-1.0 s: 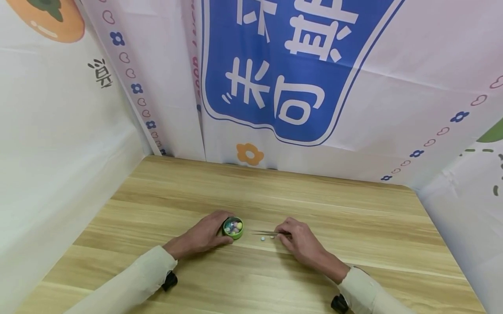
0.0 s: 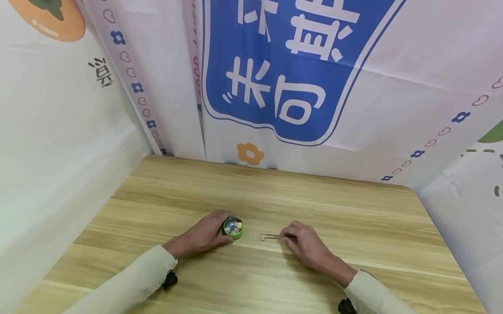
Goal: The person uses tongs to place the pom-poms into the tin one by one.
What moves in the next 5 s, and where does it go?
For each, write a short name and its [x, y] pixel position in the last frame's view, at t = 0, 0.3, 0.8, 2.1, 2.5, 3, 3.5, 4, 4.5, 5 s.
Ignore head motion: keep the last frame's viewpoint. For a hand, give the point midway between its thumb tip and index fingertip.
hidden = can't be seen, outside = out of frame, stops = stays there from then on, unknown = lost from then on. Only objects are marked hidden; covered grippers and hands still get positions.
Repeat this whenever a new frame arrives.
metal tweezers: [277, 236] [278, 237] [279, 239] [276, 237] [272, 235] [269, 231] [266, 230] [261, 228] [257, 229] [257, 230]
light blue pom-pom: [263, 239] [263, 239] [263, 238] [258, 237] [255, 235] [251, 230] [248, 228] [244, 227] [240, 228] [239, 229]
right hand: [275, 237] [276, 238] [278, 239] [273, 238] [270, 235] [266, 233] [263, 231] [258, 229] stops

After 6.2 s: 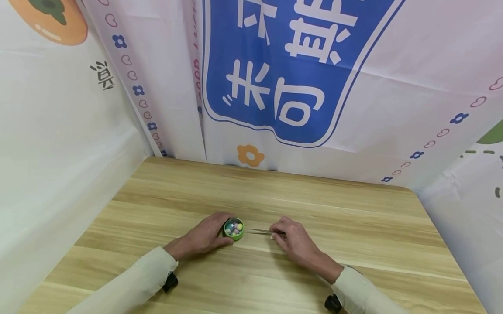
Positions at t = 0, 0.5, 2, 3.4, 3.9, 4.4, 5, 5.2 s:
metal tweezers: [264, 232] [272, 233] [287, 237] [284, 236] [280, 234] [277, 232] [271, 231] [269, 231]
cream pom-pom: [272, 237] [272, 237] [271, 236] [266, 234] [263, 233] [260, 230] [254, 230] [252, 230]
right hand: [264, 234] [271, 235] [285, 239] [280, 238] [277, 235] [274, 234] [267, 234] [265, 233]

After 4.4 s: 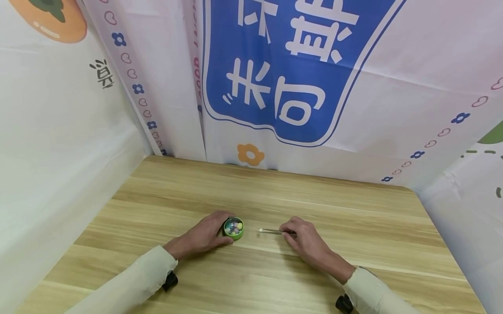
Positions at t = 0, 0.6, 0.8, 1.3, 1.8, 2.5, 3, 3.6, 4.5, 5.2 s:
metal tweezers: [277, 231] [271, 231] [269, 231] [266, 231] [261, 230] [258, 230] [256, 230] [256, 230] [266, 228] [277, 224]
cream pom-pom: [260, 229] [254, 229] [252, 229] [248, 229] [244, 228] [241, 229] [239, 229] hidden hidden hidden
right hand: [274, 233] [267, 233] [265, 233] [261, 232] [258, 231] [255, 230] [254, 231] [254, 231] [263, 229] [272, 225]

